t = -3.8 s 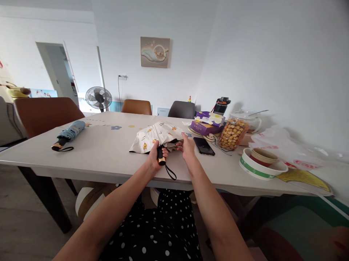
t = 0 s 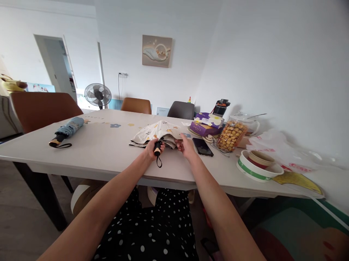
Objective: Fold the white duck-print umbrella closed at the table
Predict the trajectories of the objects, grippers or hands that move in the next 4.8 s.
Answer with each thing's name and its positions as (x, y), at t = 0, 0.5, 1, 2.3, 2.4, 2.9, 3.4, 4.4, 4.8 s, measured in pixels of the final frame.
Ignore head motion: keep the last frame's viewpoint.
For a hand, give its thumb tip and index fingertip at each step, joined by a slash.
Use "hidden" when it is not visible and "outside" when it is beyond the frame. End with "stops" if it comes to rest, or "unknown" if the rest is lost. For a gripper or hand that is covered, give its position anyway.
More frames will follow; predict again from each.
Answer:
white duck-print folding umbrella: (158, 135) (161, 135) (166, 135) (172, 137) (172, 137) (169, 138) (159, 136) (163, 136) (164, 136)
right hand: (180, 134)/(179, 137) (181, 131)/(178, 132) (175, 138)/(172, 137) (174, 133)/(176, 127) (171, 129)/(173, 124) (187, 127)/(186, 128) (184, 137)/(184, 141) (180, 135)/(178, 136) (178, 137)/(176, 137)

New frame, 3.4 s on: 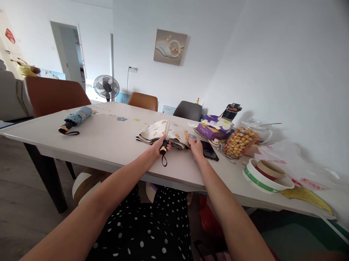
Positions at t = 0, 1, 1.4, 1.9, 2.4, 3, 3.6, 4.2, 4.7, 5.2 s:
white duck-print folding umbrella: (165, 133) (169, 134) (170, 134) (172, 134) (172, 135) (174, 135) (179, 137) (173, 132) (168, 129) (177, 127)
left hand: (166, 135)/(168, 140) (171, 138)/(171, 143) stops
right hand: (190, 137)/(190, 141) (188, 136)/(184, 136) (185, 137)/(182, 137) (181, 141)/(178, 137) (181, 140)/(180, 135) (170, 130)/(170, 127) (184, 124)/(182, 125) (195, 133)/(194, 135) (187, 134)/(184, 137) (193, 129)/(181, 131)

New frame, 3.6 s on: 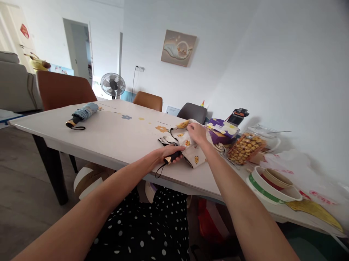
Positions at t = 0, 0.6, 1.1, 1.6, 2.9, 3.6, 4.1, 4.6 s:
white duck-print folding umbrella: (183, 139) (177, 133) (173, 130) (182, 128) (172, 136) (174, 136) (173, 136) (176, 136)
left hand: (186, 148)/(183, 153) (175, 136)/(176, 141) (171, 133)/(172, 137) (174, 133)/(175, 139) (174, 140)/(173, 143) stops
right hand: (189, 126)/(187, 127) (200, 135)/(198, 138) (191, 137)/(188, 139) (198, 132)/(185, 133) (199, 143)/(199, 144) (204, 141)/(204, 138) (191, 138)/(190, 139) (195, 140)/(194, 137)

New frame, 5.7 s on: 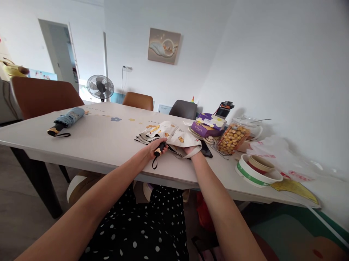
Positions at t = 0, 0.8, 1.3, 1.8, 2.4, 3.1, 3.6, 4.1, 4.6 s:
white duck-print folding umbrella: (168, 136) (169, 134) (164, 136) (156, 130) (163, 135) (159, 135) (155, 132) (163, 130) (165, 132)

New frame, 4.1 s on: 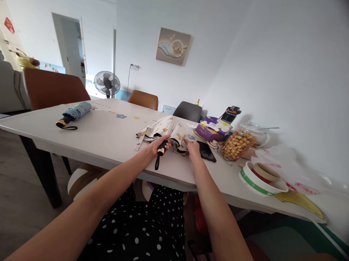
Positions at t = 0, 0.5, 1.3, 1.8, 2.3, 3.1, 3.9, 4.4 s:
left hand: (170, 136)/(168, 139) (171, 137)/(168, 140) (171, 137)/(169, 139) (171, 137)/(169, 140) (171, 138)/(169, 141) (172, 139)/(170, 143) (173, 143)/(171, 144) (173, 144)/(171, 144)

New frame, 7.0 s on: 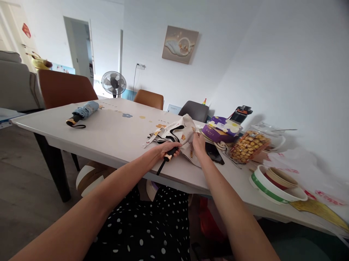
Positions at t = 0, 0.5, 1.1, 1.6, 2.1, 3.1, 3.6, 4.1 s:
white duck-print folding umbrella: (178, 136) (178, 134) (172, 129) (160, 125) (164, 123) (189, 114) stops
left hand: (182, 145)/(179, 147) (186, 149)/(179, 150) (178, 137)/(175, 139) (174, 132)/(174, 137) (179, 132)/(175, 141) (172, 133)/(171, 133) (162, 133)/(160, 131) (171, 113)/(169, 116)
right hand: (195, 132)/(193, 134) (186, 128)/(185, 126) (184, 125)/(180, 128) (173, 134)/(170, 140) (177, 136)/(173, 139) (176, 135)/(176, 139) (178, 135)/(181, 139) (178, 133)/(180, 138)

